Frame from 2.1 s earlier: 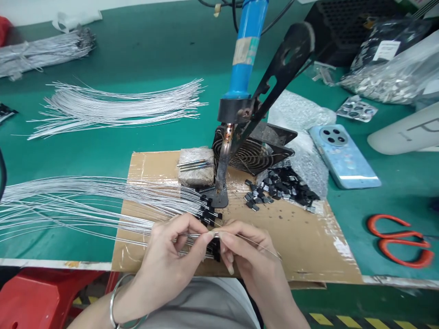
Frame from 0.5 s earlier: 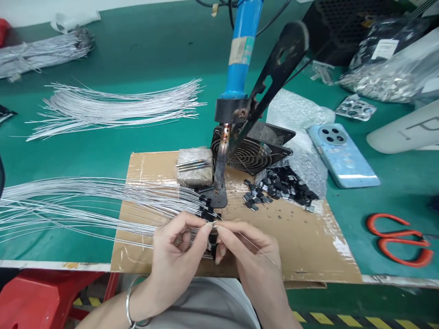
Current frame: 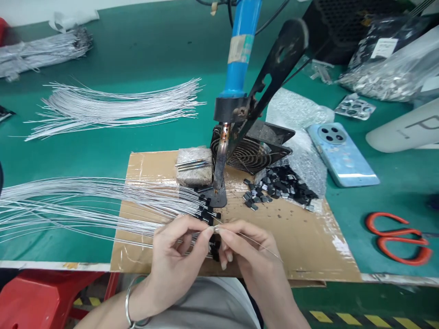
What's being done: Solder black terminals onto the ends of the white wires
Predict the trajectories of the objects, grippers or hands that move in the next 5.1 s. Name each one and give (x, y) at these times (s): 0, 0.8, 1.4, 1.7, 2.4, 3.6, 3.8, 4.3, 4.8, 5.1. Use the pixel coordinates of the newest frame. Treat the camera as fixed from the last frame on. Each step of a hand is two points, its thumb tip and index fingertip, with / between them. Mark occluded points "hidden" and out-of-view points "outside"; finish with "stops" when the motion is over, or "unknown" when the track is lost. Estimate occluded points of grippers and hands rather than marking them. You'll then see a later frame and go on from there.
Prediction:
small black terminal: hidden hidden (250, 205) (255, 208) (248, 216) (223, 219) (224, 220) (222, 223) stops
thin silver solder wire: (254, 241) (253, 242) (288, 238) (287, 241) (288, 231) (269, 240) (270, 241) (270, 245) stops
left hand: (207, 230)/(210, 239) (205, 228)/(209, 236) (207, 223)/(209, 228) (208, 223)/(210, 229) (208, 218)/(209, 224) (211, 220)/(212, 229) (211, 220)/(212, 228) (213, 224)/(213, 232) stops
right hand: (222, 230)/(217, 237) (224, 229)/(217, 230) (254, 208)/(258, 207) (261, 211)/(261, 210) (250, 215)/(252, 213) (225, 216)/(225, 218) (227, 216)/(227, 218) (224, 220)/(223, 222) stops

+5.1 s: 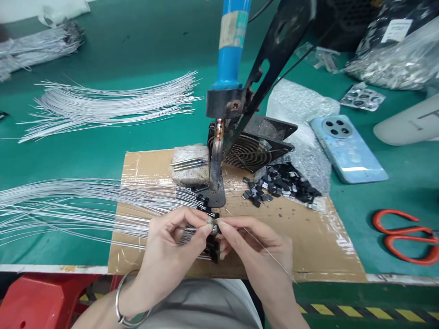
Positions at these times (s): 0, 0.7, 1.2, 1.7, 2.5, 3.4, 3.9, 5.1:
white wire pair: (121, 226) (120, 224) (121, 220) (123, 214) (122, 210) stops
small black terminal: (217, 227) (217, 220) (215, 212) (215, 204) (215, 197) stops
thin silver solder wire: (266, 249) (262, 250) (258, 256) (257, 246) (258, 236) stops
left hand: (209, 226)/(208, 236) (210, 222)/(209, 230) (208, 213)/(207, 220) (208, 205)/(209, 212) (207, 199)/(206, 204) stops
right hand: (219, 224)/(220, 225) (247, 222)/(223, 210) (237, 226)/(239, 242) (230, 222)/(237, 236) (233, 208)/(237, 225) (233, 208)/(236, 224) (231, 208)/(236, 223) (227, 211)/(232, 222)

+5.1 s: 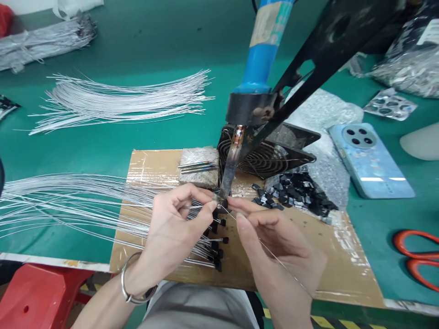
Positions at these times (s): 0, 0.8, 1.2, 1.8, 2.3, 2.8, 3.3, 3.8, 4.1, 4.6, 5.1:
right hand: (236, 219)/(242, 232) (236, 219)/(240, 232) (235, 218)/(239, 230) (235, 219)/(238, 230) (233, 219)/(237, 230) (233, 219)/(237, 229) (234, 218)/(236, 228) (233, 220)/(235, 229) (234, 219)/(235, 227) (232, 218)/(232, 225) (229, 220)/(231, 224)

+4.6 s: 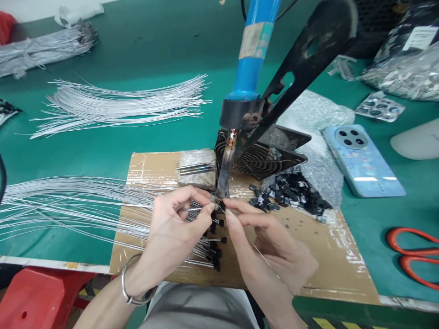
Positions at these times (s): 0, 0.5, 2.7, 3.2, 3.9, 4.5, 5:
thin silver solder wire: (258, 250) (258, 250) hidden hidden (261, 271) (257, 278) (258, 271)
white wire pair: hidden hidden hidden (128, 110) (103, 198) (115, 216) (115, 220)
left hand: (212, 207)/(212, 213) (212, 207)/(212, 214) (166, 130)/(165, 118) (150, 116)/(147, 106) (150, 238)/(144, 245) (175, 236)/(169, 244) (177, 244)/(171, 253)

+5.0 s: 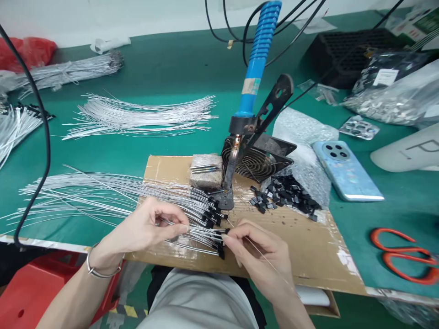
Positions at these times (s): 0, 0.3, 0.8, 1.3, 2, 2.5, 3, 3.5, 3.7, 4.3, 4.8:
thin silver solder wire: (258, 250) (254, 251) (284, 230) (259, 239) (259, 235) (259, 234) (258, 234) (257, 236) (256, 234) (262, 241) (263, 236)
white wire pair: (141, 204) (135, 212) (138, 208) (146, 209) stops
left hand: (191, 226)/(184, 236) (212, 242)/(217, 231) (218, 221)/(214, 230) (219, 220)/(216, 230) (220, 226)/(219, 237) (218, 223)/(220, 233) (219, 221)/(219, 232) (219, 221)/(220, 232) (218, 219)/(218, 229) (219, 220)/(220, 229) (220, 226)/(221, 235)
right hand: (225, 236)/(229, 251) (229, 242)/(230, 250) (302, 222)/(263, 221) (231, 222)/(224, 217) (232, 224)/(227, 230) (234, 223)/(228, 227) (234, 221)/(227, 224) (234, 220)/(229, 226) (236, 219)/(227, 220) (230, 222)/(226, 223) (234, 225)/(231, 232)

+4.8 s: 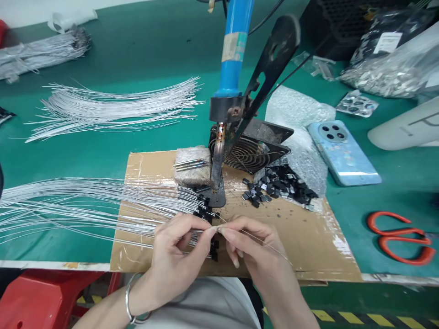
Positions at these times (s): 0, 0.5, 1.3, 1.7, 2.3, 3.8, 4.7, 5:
thin silver solder wire: (257, 239) (255, 240) (284, 242) (287, 242) (267, 244) (266, 248) (256, 244) (260, 248)
white wire pair: (123, 223) (124, 223) (124, 222) (124, 222) (126, 222) (128, 221) (128, 219) (128, 214)
small black terminal: hidden hidden (251, 201) (259, 202) (223, 219) (220, 222) (220, 215) (218, 207)
left hand: (209, 230)/(212, 240) (208, 226)/(211, 234) (207, 220)/(209, 224) (207, 220)/(209, 225) (212, 221)/(213, 229) (213, 223)/(214, 234) (212, 215)/(212, 223) (210, 208)/(211, 217)
right hand: (224, 230)/(221, 237) (225, 227)/(218, 230) (255, 206)/(261, 205) (263, 206)/(264, 207) (228, 215)/(227, 214) (224, 219)/(222, 220) (248, 222)/(242, 233) (237, 218)/(242, 238)

